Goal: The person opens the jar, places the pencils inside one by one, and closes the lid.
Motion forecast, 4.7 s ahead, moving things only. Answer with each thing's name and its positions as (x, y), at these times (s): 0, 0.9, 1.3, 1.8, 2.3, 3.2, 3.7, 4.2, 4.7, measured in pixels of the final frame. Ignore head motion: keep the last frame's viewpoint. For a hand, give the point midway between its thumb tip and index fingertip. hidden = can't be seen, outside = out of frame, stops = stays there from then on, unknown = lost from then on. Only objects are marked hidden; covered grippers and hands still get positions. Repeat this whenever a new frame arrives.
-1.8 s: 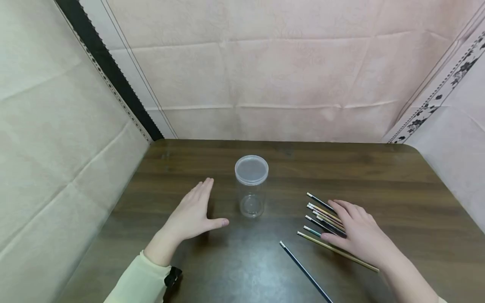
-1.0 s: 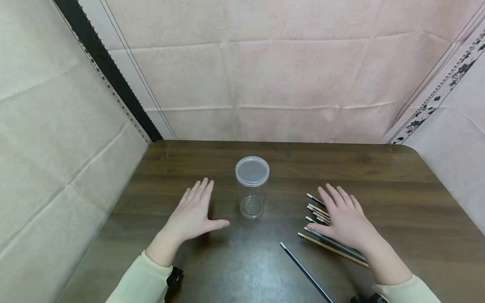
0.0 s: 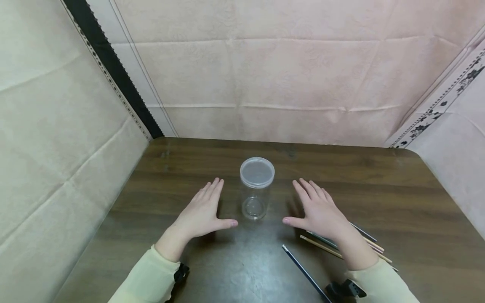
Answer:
clear plastic jar: (255, 194) (255, 194) (256, 194) (257, 195) (255, 196) (249, 202) (247, 203) stops
round translucent jar lid: (257, 171) (257, 171) (257, 172) (260, 174) (262, 172) (277, 194) (278, 196) (281, 197) (280, 201)
left hand: (227, 200) (243, 193) (247, 189) (254, 188) (254, 188) (254, 199) (255, 201) (256, 204) (257, 206)
right hand: (287, 200) (267, 196) (262, 192) (259, 198) (258, 203) (271, 188) (270, 192) (271, 195) (272, 198)

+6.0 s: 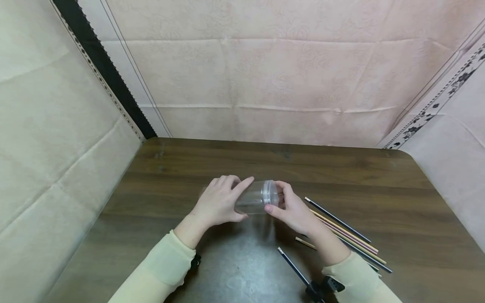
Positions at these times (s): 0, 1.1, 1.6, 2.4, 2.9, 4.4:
clear plastic jar: (239, 198) (239, 198) (246, 207) (241, 197) (251, 204) (245, 189)
round translucent jar lid: (271, 195) (273, 195) (278, 201) (277, 195) (280, 196) (251, 240)
left hand: (249, 198) (249, 198) (254, 204) (255, 199) (258, 203) (244, 182)
right hand: (267, 194) (270, 193) (274, 199) (272, 192) (276, 197) (251, 244)

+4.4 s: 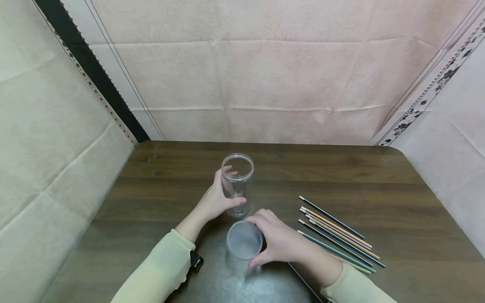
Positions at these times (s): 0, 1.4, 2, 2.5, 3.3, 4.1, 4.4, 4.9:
clear plastic jar: (238, 189) (238, 189) (238, 188) (238, 188) (238, 188) (239, 190) (243, 195) (246, 196)
round translucent jar lid: (245, 240) (226, 261) stops
blue pencil with white eraser: (302, 279) (302, 279) (302, 279) (302, 279) (304, 263) (302, 166) (302, 139) (282, 142)
left hand: (237, 183) (237, 184) (237, 184) (237, 183) (237, 184) (238, 186) (243, 190) (246, 193)
right hand: (245, 244) (235, 254) (285, 257) (300, 280) (302, 265) (302, 171) (298, 145) (278, 145)

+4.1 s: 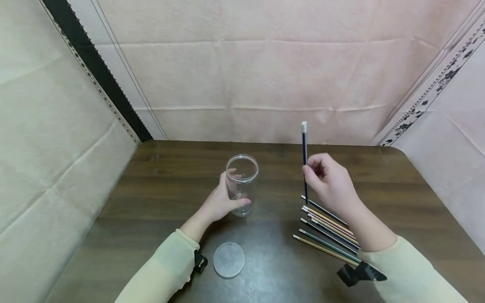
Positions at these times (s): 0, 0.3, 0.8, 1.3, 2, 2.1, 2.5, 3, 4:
clear plastic jar: (242, 189) (246, 193) (249, 194) stops
blue pencil with white eraser: (305, 165) (305, 138) (285, 141) (272, 156) (250, 191) stops
left hand: (241, 185) (246, 189) (249, 191) stops
right hand: (305, 169) (302, 143) (282, 144) (270, 158) (267, 161) (268, 162) (280, 168) (317, 183) (332, 213)

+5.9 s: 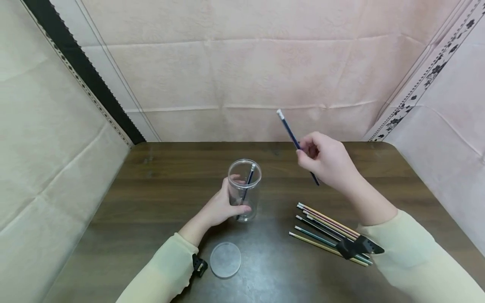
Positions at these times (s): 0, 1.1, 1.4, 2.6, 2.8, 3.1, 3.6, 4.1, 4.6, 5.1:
dark navy pencil with white eraser: (299, 149) (271, 146) (264, 161) (245, 199) stops
yellow pencil with white eraser: (333, 221) (333, 221) (333, 221) (333, 221) (333, 221) (333, 219) (334, 220) (336, 219) (338, 216) (331, 196)
right hand: (301, 151) (269, 148) (264, 158) (322, 203) (328, 209) (334, 215) (336, 218) (336, 221) (339, 218) (330, 199)

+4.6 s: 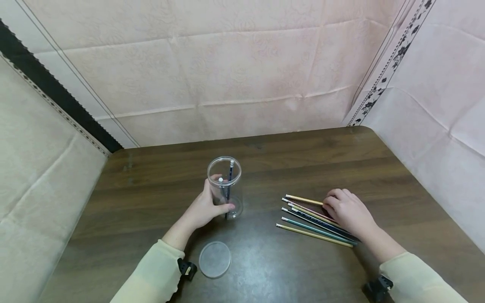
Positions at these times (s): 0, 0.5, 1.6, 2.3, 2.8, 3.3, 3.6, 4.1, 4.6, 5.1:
yellow pencil with white eraser: (322, 204) (313, 185) (264, 121) (239, 125) (239, 137) (227, 188) stops
right hand: (323, 206) (312, 187) (264, 134) (236, 137) (235, 149) (245, 151) (267, 149) (293, 159) (311, 174) (319, 190)

